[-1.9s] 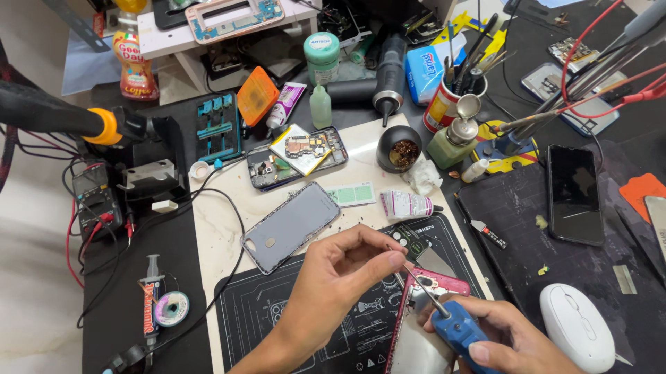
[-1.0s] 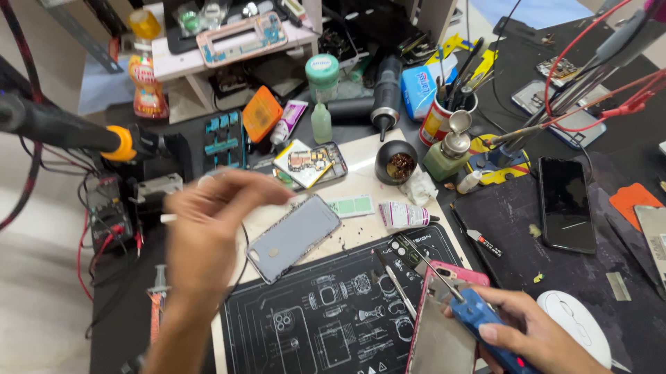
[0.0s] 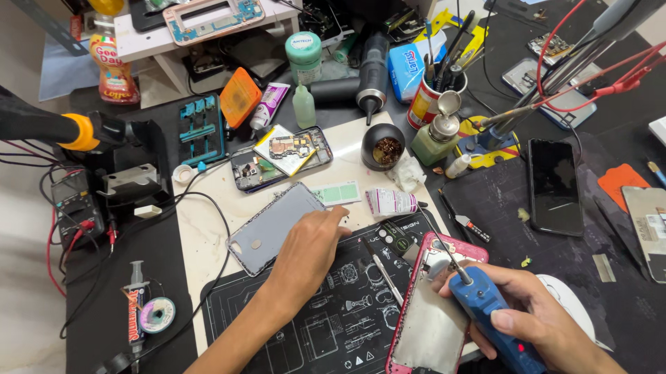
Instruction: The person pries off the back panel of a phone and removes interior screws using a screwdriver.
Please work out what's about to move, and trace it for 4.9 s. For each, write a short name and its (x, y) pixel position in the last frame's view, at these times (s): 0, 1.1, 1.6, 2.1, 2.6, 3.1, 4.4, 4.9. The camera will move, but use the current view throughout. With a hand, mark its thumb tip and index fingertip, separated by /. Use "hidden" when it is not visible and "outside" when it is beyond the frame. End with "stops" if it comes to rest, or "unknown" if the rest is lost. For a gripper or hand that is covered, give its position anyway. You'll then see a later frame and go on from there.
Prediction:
red phone frame: (435, 308) (373, 258) (374, 258) (375, 258) (379, 261) (376, 267) (377, 273) (370, 262)
blue electric screwdriver tool: (489, 312) (487, 302) (479, 307) (479, 307) (484, 303) (475, 309) stops
left hand: (336, 231)/(340, 216) (413, 276)/(398, 223) (412, 274)/(395, 225) (414, 279)/(394, 222) (413, 277)/(396, 225) (408, 270)/(392, 224) (407, 274)/(401, 236) (409, 273)/(390, 222)
right hand: (497, 312)/(452, 289) (472, 322)/(476, 262) (468, 326)/(468, 272) (471, 326)/(469, 272) (469, 323)/(473, 266) (463, 329)/(462, 274) (457, 330)/(455, 276) (467, 329)/(462, 276)

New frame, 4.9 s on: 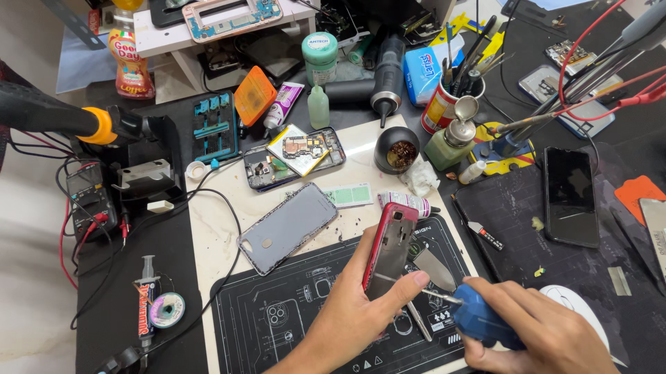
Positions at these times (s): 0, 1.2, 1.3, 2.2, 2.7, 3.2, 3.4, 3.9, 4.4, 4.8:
red phone frame: (388, 265) (382, 261) (382, 261) (377, 259) (394, 276) (393, 277) (392, 279) (390, 277) stops
blue electric screwdriver tool: (481, 318) (479, 320) (479, 319) (470, 327) (491, 314) (487, 318) stops
left hand: (422, 277)/(401, 224) (421, 275)/(391, 217) (422, 274)/(391, 216) (417, 273)/(379, 216) (435, 293)/(404, 225) (371, 243)/(413, 253) (340, 236)/(411, 239) (338, 234)/(409, 235) (348, 236)/(397, 226) (347, 237)/(398, 228)
right hand: (475, 334)/(471, 281) (471, 337)/(466, 283) (470, 334)/(468, 283) (457, 345)/(463, 292) (474, 333)/(482, 276) (477, 338)/(474, 283) (471, 337)/(468, 283) (467, 345)/(462, 292) (476, 343)/(472, 290) (476, 342)/(472, 288)

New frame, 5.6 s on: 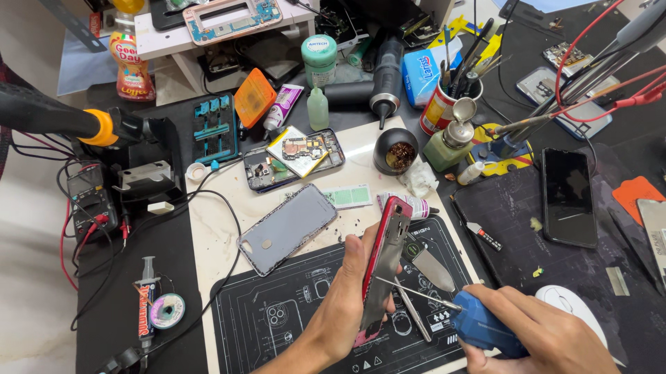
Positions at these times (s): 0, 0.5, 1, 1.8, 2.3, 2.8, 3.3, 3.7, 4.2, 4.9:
left hand: (348, 240)/(395, 225) (349, 241)/(395, 228) (348, 239)/(396, 227) (346, 237)/(393, 227) (342, 236)/(396, 231) (342, 236)/(396, 230) (340, 234)/(406, 230) (339, 235)/(406, 232) (341, 235)/(412, 243) (344, 237)/(393, 226)

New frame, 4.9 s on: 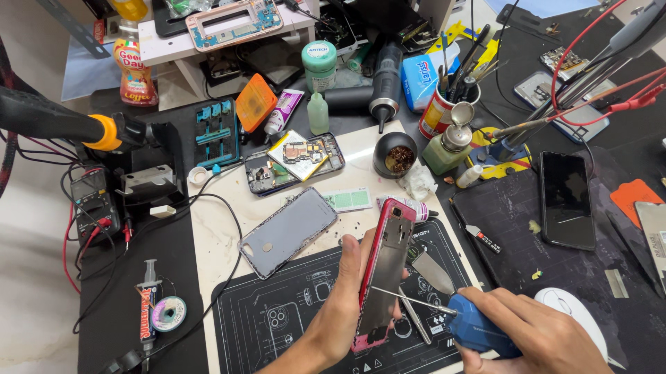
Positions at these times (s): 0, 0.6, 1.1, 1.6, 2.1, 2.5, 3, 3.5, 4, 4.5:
left hand: (344, 239)/(393, 228) (346, 243)/(384, 217) (348, 244)/(384, 219) (348, 242)/(385, 218) (350, 241)/(387, 219) (347, 241)/(385, 220) (347, 236)/(407, 234) (344, 237)/(399, 231) (348, 241)/(386, 221) (344, 237)/(384, 222)

